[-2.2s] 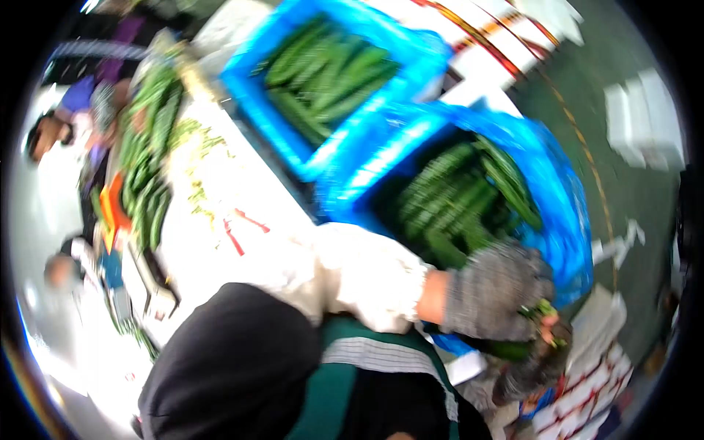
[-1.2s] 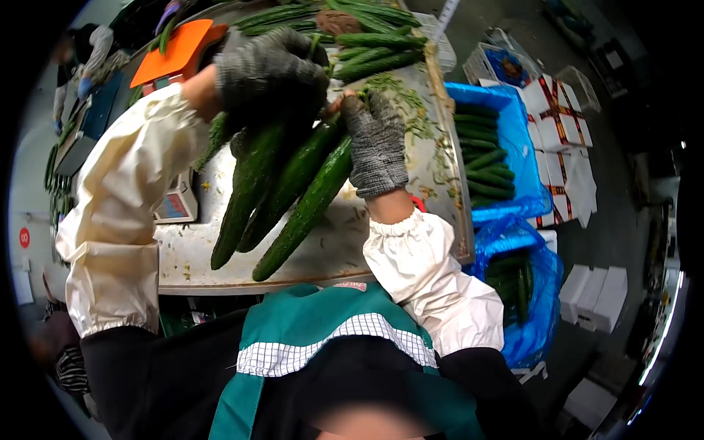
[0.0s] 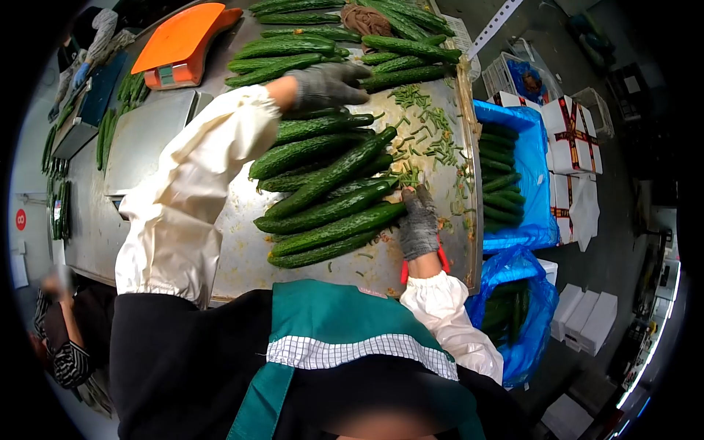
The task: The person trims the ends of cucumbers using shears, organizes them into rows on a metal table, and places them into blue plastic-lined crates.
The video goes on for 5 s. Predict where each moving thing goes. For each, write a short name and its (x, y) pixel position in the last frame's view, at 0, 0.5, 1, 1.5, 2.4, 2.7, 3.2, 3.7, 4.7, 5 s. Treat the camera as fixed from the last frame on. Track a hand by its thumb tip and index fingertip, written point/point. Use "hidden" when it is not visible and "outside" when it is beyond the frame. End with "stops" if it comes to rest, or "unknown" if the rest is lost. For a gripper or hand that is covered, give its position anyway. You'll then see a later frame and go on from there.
red-handled shears: (436, 249) (436, 249) (426, 228) (446, 221) (435, 186) (432, 185) (417, 184) (423, 175) (411, 162) (411, 162)
bunch of green cucumbers: (328, 192) (328, 192) (328, 192) (328, 192) (328, 192) (338, 190) (335, 186) (341, 178) stops
left hand: (366, 102)/(367, 80) (255, 143)/(257, 137) (366, 176)/(360, 140) (362, 171)/(372, 148) (361, 170)/(374, 147) (350, 167)/(361, 141) (326, 166)/(344, 140) (327, 172)/(346, 135) stops
right hand: (406, 191)/(413, 182) (415, 260)/(442, 242) (416, 263)/(433, 241) (446, 249)/(457, 224) (441, 211)/(441, 190) (439, 212)/(437, 193) (424, 208)/(423, 189) (426, 199)/(428, 180) (415, 185)/(414, 173) (415, 184)/(417, 171)

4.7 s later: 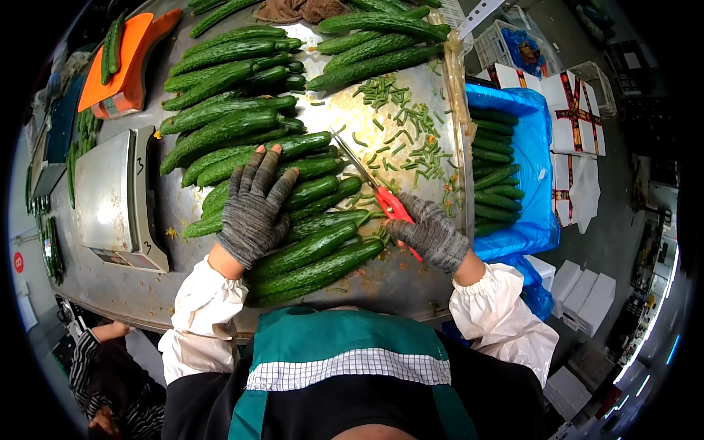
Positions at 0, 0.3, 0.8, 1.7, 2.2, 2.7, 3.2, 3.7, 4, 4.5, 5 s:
red-handled shears: (382, 194) (381, 195) (392, 210) (404, 219) (393, 211) (420, 239) (404, 229) (429, 285) (412, 287) (407, 285) (426, 297)
left hand: (277, 216)/(294, 169) (282, 216)/(296, 170) (282, 215)/(295, 170) (277, 214)/(293, 170) (277, 215)/(293, 170) (277, 212)/(294, 171) (276, 212)/(294, 171) (292, 235)/(292, 207) (311, 268)/(297, 239) (308, 269)/(298, 244) (297, 257)/(283, 234)
right hand: (387, 226)/(388, 202) (386, 225)/(391, 200) (397, 234)/(401, 238) (410, 244)/(411, 245) (397, 235)/(402, 244) (425, 262)/(427, 263) (409, 254)/(415, 263) (431, 311)/(431, 299) (415, 315)/(419, 300) (411, 313)/(415, 301) (431, 321)/(429, 324)

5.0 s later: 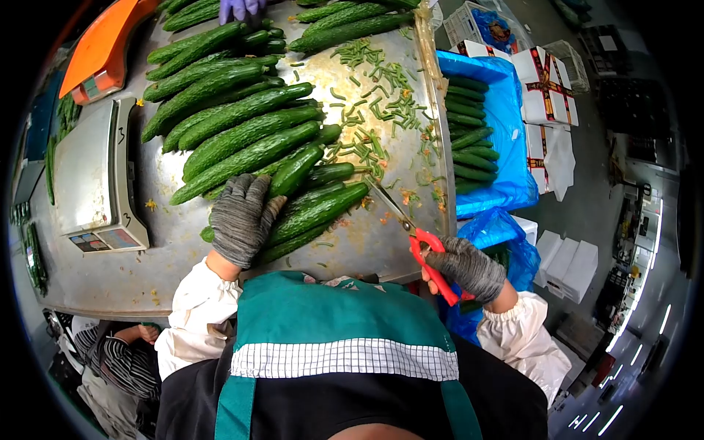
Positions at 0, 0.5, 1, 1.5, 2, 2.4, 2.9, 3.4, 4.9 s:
red-handled shears: (417, 233) (403, 211) (409, 208) (415, 242) (414, 240) (402, 251) (387, 242) (398, 255) (405, 205)
bunch of green cucumbers: (275, 163) (271, 163) (271, 163) (286, 163) (284, 161) (282, 163) (282, 165) (282, 165) (252, 193)
left hand: (282, 202)/(267, 179) (281, 202)/(269, 180) (288, 218)/(278, 188) (313, 233)/(308, 202) (305, 226)/(300, 198) (284, 210)/(276, 183) unknown
right hand: (425, 256)/(423, 264) (409, 228)/(416, 246) (411, 232)/(413, 236) (418, 263)/(421, 262) (414, 262)/(417, 264) (403, 272)/(406, 272) (388, 261)/(393, 267) (396, 273)/(402, 274) (398, 232)/(424, 201)

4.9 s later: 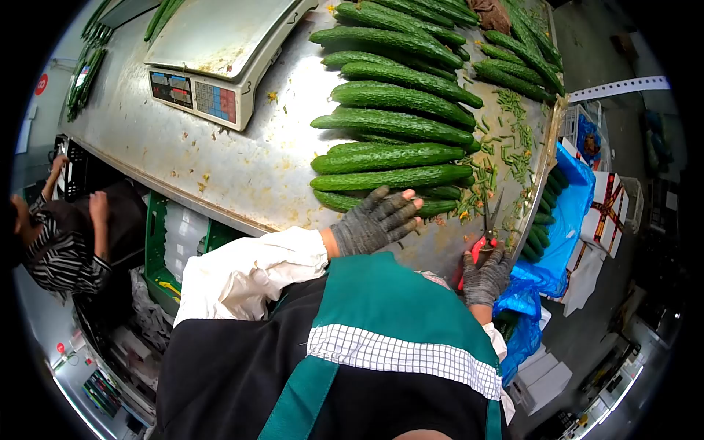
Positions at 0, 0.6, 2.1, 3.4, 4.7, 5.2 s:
bunch of green cucumbers: (394, 148) (397, 127) (412, 73) hidden hidden hidden
left hand: (394, 231)/(420, 218) (387, 191)/(409, 174) (389, 109)/(417, 98) (510, 310)/(524, 298) stops
right hand: (471, 255)/(505, 240) (410, 209)/(455, 177) (473, 217)/(484, 203) (501, 330)/(497, 336) unknown

